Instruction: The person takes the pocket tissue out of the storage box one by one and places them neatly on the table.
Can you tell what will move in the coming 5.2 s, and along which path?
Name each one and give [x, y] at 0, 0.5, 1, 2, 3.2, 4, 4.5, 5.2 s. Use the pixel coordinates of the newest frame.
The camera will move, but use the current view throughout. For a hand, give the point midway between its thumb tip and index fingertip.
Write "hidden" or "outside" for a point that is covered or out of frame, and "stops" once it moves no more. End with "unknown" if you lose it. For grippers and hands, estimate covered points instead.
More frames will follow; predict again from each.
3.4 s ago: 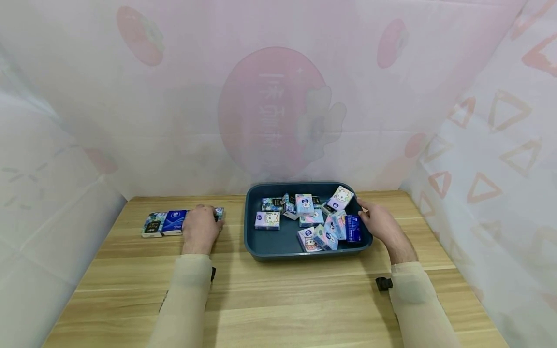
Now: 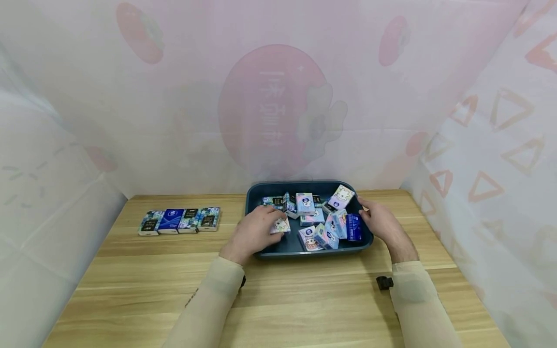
lavender and cream tissue pack: [278, 224] [264, 211] [246, 202] [231, 207] [227, 208] [229, 216] stops
left hand: [277, 226] [262, 211] [244, 201] [229, 204] [224, 206] [227, 220] [226, 220] [257, 211]

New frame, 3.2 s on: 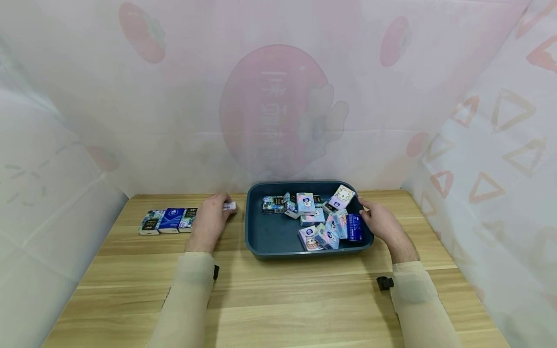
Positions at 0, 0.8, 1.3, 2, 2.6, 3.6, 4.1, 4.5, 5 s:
pink cartoon tissue pack: [310, 239] [310, 239] [310, 239] [310, 239] [310, 239] [311, 236] [312, 240] [309, 239] [295, 239]
left hand: [225, 206] [227, 219] [227, 220] [257, 211] [292, 228] [313, 237] [310, 237] [305, 238] [292, 242]

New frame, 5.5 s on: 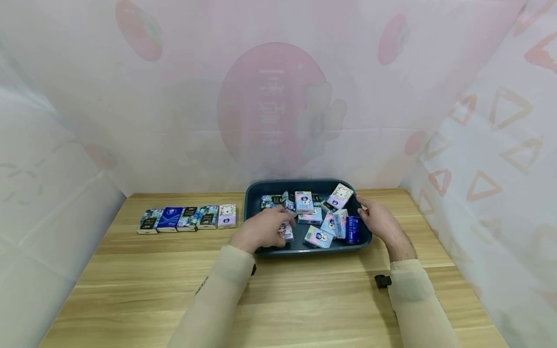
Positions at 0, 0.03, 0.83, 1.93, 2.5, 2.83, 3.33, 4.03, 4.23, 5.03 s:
pink cartoon tissue pack: [285, 231] [284, 230] [255, 216] [196, 217] [171, 222] [155, 230] [143, 240] [141, 247] stops
left hand: [281, 233] [281, 233] [254, 218] [202, 219] [178, 225] [160, 232] [146, 241] [142, 246] [139, 245] [142, 239]

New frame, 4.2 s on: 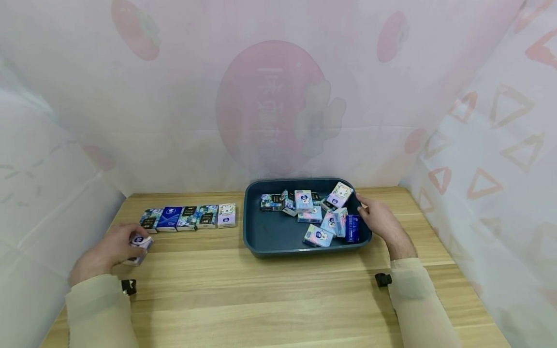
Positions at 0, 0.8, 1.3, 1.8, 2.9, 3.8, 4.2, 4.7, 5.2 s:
pink cartoon tissue pack: [139, 247] [142, 245] [142, 245] [151, 249] [158, 253] stops
left hand: [139, 244] [142, 239] [142, 235] [147, 232] [260, 220] [314, 231] [320, 237] [320, 240] [314, 237]

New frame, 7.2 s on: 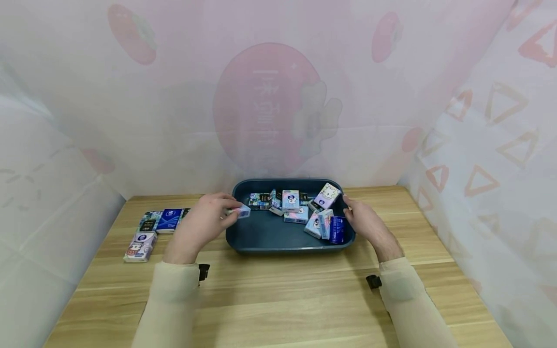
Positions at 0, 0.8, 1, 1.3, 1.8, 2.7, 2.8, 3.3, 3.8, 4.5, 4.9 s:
pastel blue tissue pack: [239, 211] [192, 214] [181, 219] [173, 225] [171, 235] [168, 237] [168, 237] [167, 239] [165, 241] [160, 243] [160, 243]
left hand: [234, 211] [187, 214] [178, 218] [169, 224] [167, 233] [161, 238] [161, 240] [161, 240] [177, 223] [226, 212] [248, 211]

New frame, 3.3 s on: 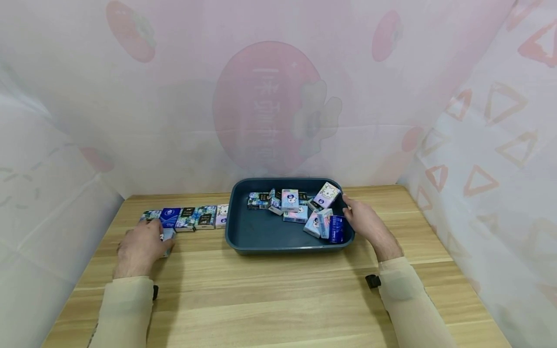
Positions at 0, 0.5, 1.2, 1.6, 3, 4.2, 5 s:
pastel blue and pink tissue pack: [290, 198] [290, 198] [290, 198] [290, 198] [291, 197] [285, 195] [257, 192]
left hand: [160, 239] [176, 222] [225, 211] [248, 210] [295, 205] [281, 200] [249, 194]

